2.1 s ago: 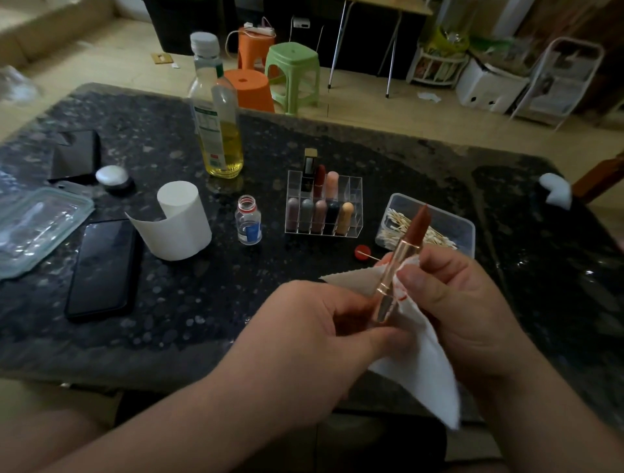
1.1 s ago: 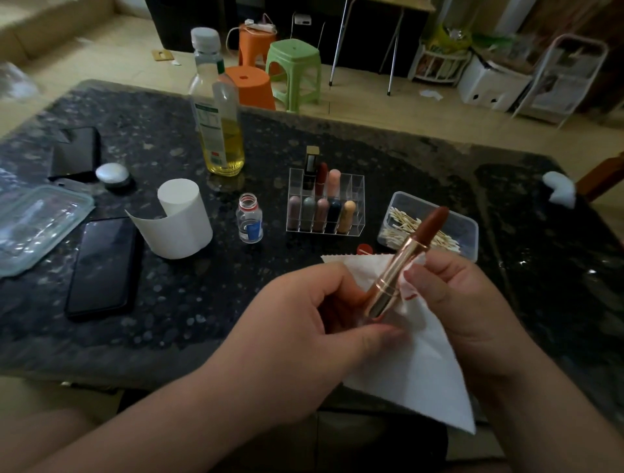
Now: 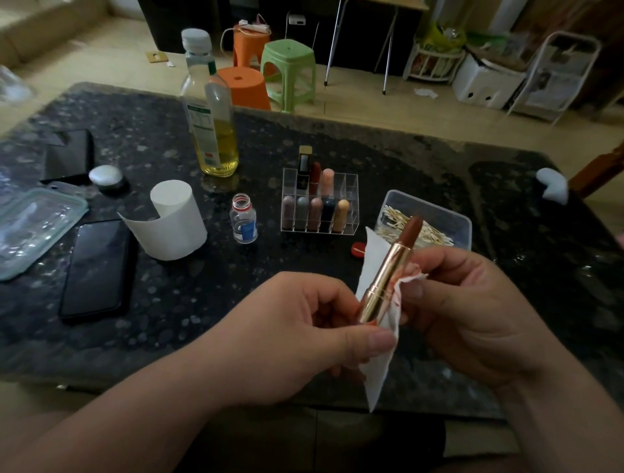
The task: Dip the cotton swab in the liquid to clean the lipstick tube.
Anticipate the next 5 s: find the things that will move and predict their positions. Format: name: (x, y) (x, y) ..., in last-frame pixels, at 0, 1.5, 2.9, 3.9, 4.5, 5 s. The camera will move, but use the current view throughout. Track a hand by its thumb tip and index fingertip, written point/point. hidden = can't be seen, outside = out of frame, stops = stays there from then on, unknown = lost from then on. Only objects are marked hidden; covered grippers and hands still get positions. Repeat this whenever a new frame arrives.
gold lipstick tube with pale pink base: (386, 278) (386, 273) (382, 276) (375, 270) (381, 274) (379, 275)
lipstick-stained paper towel sheet: (384, 317) (361, 277) (365, 281) (360, 280) (363, 268) (370, 260)
left hand: (385, 344)/(376, 335) (380, 333)/(383, 331) (394, 339)/(389, 332) (389, 329)/(370, 306) (385, 328)/(360, 305) (377, 313)/(377, 296)
right hand: (404, 292)/(400, 278) (398, 268)/(364, 269) (401, 257)/(368, 276) (399, 254)/(363, 251) (399, 256)/(374, 258) (407, 253)/(380, 248)

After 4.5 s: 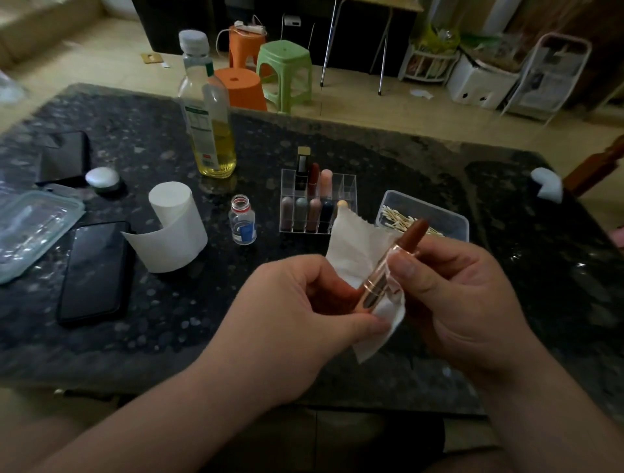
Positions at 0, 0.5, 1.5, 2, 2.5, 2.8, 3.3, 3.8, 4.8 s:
gold lipstick tube with pale pink base: (383, 274) (381, 275) (363, 270) (364, 270) (363, 277) (374, 282) (376, 288) (362, 278) (312, 224)
lipstick-stained paper towel sheet: (366, 268) (372, 260) (379, 251) (399, 254) (384, 257) (367, 264) (369, 271) (353, 272) (355, 249)
left hand: (387, 327)/(362, 305) (380, 313)/(379, 296) (360, 303)/(364, 273) (358, 301)/(362, 286) (368, 292)/(363, 288) (354, 265)/(353, 332) (356, 272)/(363, 319) (363, 299)/(377, 315) (313, 244)/(334, 252)
right hand: (401, 256)/(376, 258) (408, 253)/(381, 248) (414, 262)/(395, 257) (418, 256)/(401, 264) (407, 269)/(392, 269) (386, 288)/(379, 284) (379, 297)/(378, 286) (377, 280)/(371, 274) (377, 251)/(362, 246)

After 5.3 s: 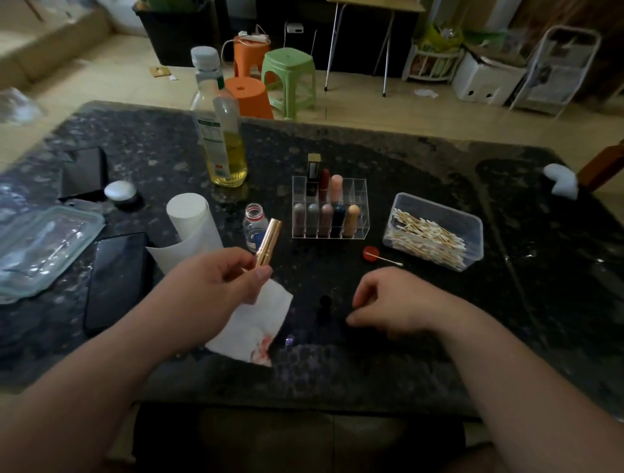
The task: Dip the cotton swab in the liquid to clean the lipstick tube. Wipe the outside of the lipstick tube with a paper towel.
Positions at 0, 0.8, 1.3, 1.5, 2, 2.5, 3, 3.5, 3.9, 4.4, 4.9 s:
gold lipstick tube with pale pink base: (264, 254) (276, 273) (306, 277) (312, 284) (319, 276) (315, 268) (342, 237) (360, 161) (359, 171) (356, 178) hidden
shiny purple-pink lipstick cap: hidden (325, 259) (346, 253) (344, 263) (336, 252) (325, 239) (356, 202) (372, 138) (370, 148) (362, 162) hidden
lipstick-stained paper towel sheet: (253, 327) (260, 325) (289, 329) (298, 333) (313, 338) (313, 325) (316, 285) (300, 261) (299, 260) (295, 259) (293, 254)
left hand: (271, 266)/(266, 283) (280, 290)/(274, 286) (309, 297)/(304, 288) (321, 295)/(317, 289) (329, 282)/(324, 296) (340, 281)/(317, 280) (334, 250)/(324, 240) (293, 230)/(302, 221) (297, 227)/(300, 221) (295, 222)/(296, 215) (294, 218)/(293, 212)
right hand: (347, 322)/(351, 307) (318, 268)/(326, 240) (361, 245)/(348, 251) (354, 248)/(340, 253) (349, 249)/(342, 238) (325, 261)/(324, 217) (348, 224)/(353, 182) (364, 152)/(373, 125) (366, 159)/(374, 136) (359, 172)/(362, 151) (306, 174)/(306, 118)

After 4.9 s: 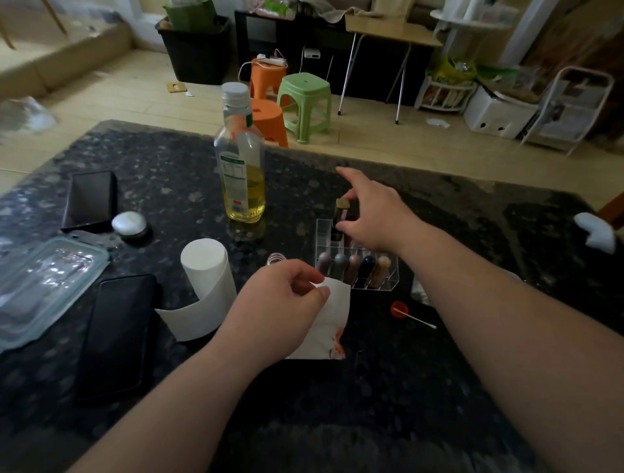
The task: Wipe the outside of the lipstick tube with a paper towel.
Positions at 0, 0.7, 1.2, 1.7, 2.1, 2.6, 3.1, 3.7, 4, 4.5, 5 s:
lipstick-stained paper towel sheet: (325, 325) (326, 330) (330, 334) (329, 339) (330, 341) (342, 397) (351, 422) (352, 410) (352, 412) (316, 427) (344, 359)
square black and gold lipstick cap: (341, 211) (345, 203) (341, 208) (343, 210) (344, 198) (388, 305) (392, 348) (381, 331) (374, 345) (369, 336) hidden
black lipstick base with gold tube: (336, 232) (337, 227) (336, 231) (338, 230) (338, 219) (371, 324) (366, 366) (363, 357) (354, 361) (359, 357) hidden
left hand: (327, 281)/(326, 274) (333, 288)/(332, 283) (334, 289)/(333, 284) (338, 293)/(335, 289) (338, 295)/(335, 289) (381, 352)/(363, 325) (384, 383)/(378, 360) (378, 369)/(374, 356) (369, 373)/(364, 347) (339, 372)/(331, 354) (325, 310)/(335, 325)
right hand: (336, 222)/(339, 163) (341, 216)/(328, 170) (337, 228)/(322, 182) (341, 226)/(330, 193) (340, 217)/(330, 184) (365, 333)/(362, 277) (378, 369)/(377, 296) (369, 352)/(358, 302) (363, 366)/(347, 328) (362, 353)/(359, 334) (431, 345)/(425, 339)

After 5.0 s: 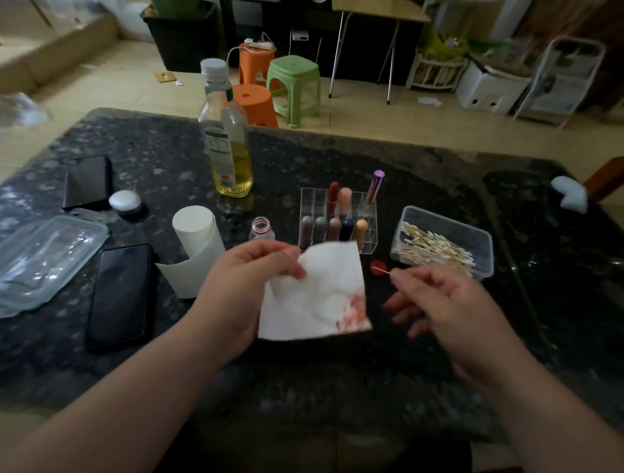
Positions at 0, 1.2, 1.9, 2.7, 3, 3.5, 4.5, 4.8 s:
lipstick-stained paper towel sheet: (316, 293) (396, 357) (406, 325) (367, 353) (351, 343) (381, 350) (454, 326) (444, 336)
square black and gold lipstick cap: hidden (350, 286) (350, 286) (353, 285) (353, 280) (326, 264) (359, 312) (381, 319)
black lipstick base with gold tube: hidden (350, 316) hidden hidden (362, 304) (379, 308) stops
left hand: (299, 254)/(306, 263) (377, 350)/(371, 348) (356, 290)/(365, 253) (362, 290)/(370, 268) (359, 281)/(366, 256) (325, 263)/(320, 252) (359, 326)/(363, 306) (372, 319)/(382, 315)
right hand: (387, 273)/(389, 277) (385, 343)/(380, 326) (389, 292)/(395, 294) (344, 323)/(349, 326) (333, 314)/(334, 314) (365, 310)/(374, 319) (440, 308)/(448, 301) (416, 323)/(420, 326)

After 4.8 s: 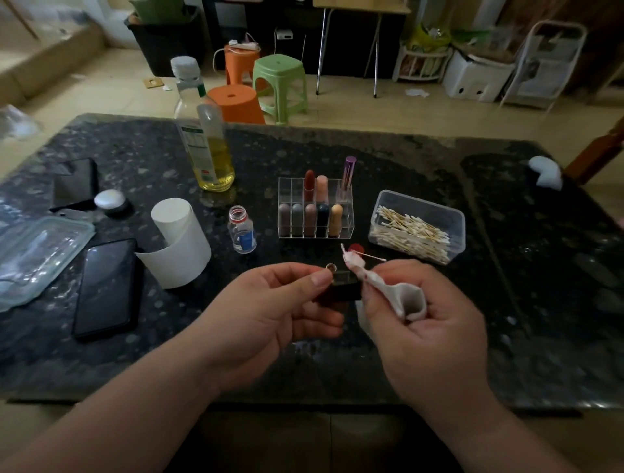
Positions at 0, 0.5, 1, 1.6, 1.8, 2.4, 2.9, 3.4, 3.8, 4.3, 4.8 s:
lipstick-stained paper towel sheet: (388, 293) (367, 303) (375, 319) (377, 313) (369, 312) (378, 334) (381, 310) (371, 304) (373, 315) (370, 298) (368, 298)
square black and gold lipstick cap: (338, 286) (323, 289) (334, 294) (334, 302) (328, 300) (325, 302) (333, 295) (329, 287) (335, 286) (332, 285) (325, 283)
left hand: (324, 282)/(338, 282) (316, 276)/(334, 288) (331, 301)/(344, 277) (352, 271)/(325, 330) (345, 261)/(313, 319) (348, 287)/(324, 321) (338, 261)/(342, 333) (347, 268)/(349, 292) (352, 297)/(354, 283) (350, 253)/(355, 302) (346, 283)/(337, 280)
right hand: (365, 284)/(365, 285) (354, 306)/(348, 254) (344, 314)/(355, 258) (351, 318)/(345, 252) (352, 318)/(334, 251) (368, 335)/(326, 284) (359, 304)/(356, 244) (348, 300)/(340, 253) (359, 310)/(337, 263) (354, 288)/(356, 237) (352, 287)/(342, 258)

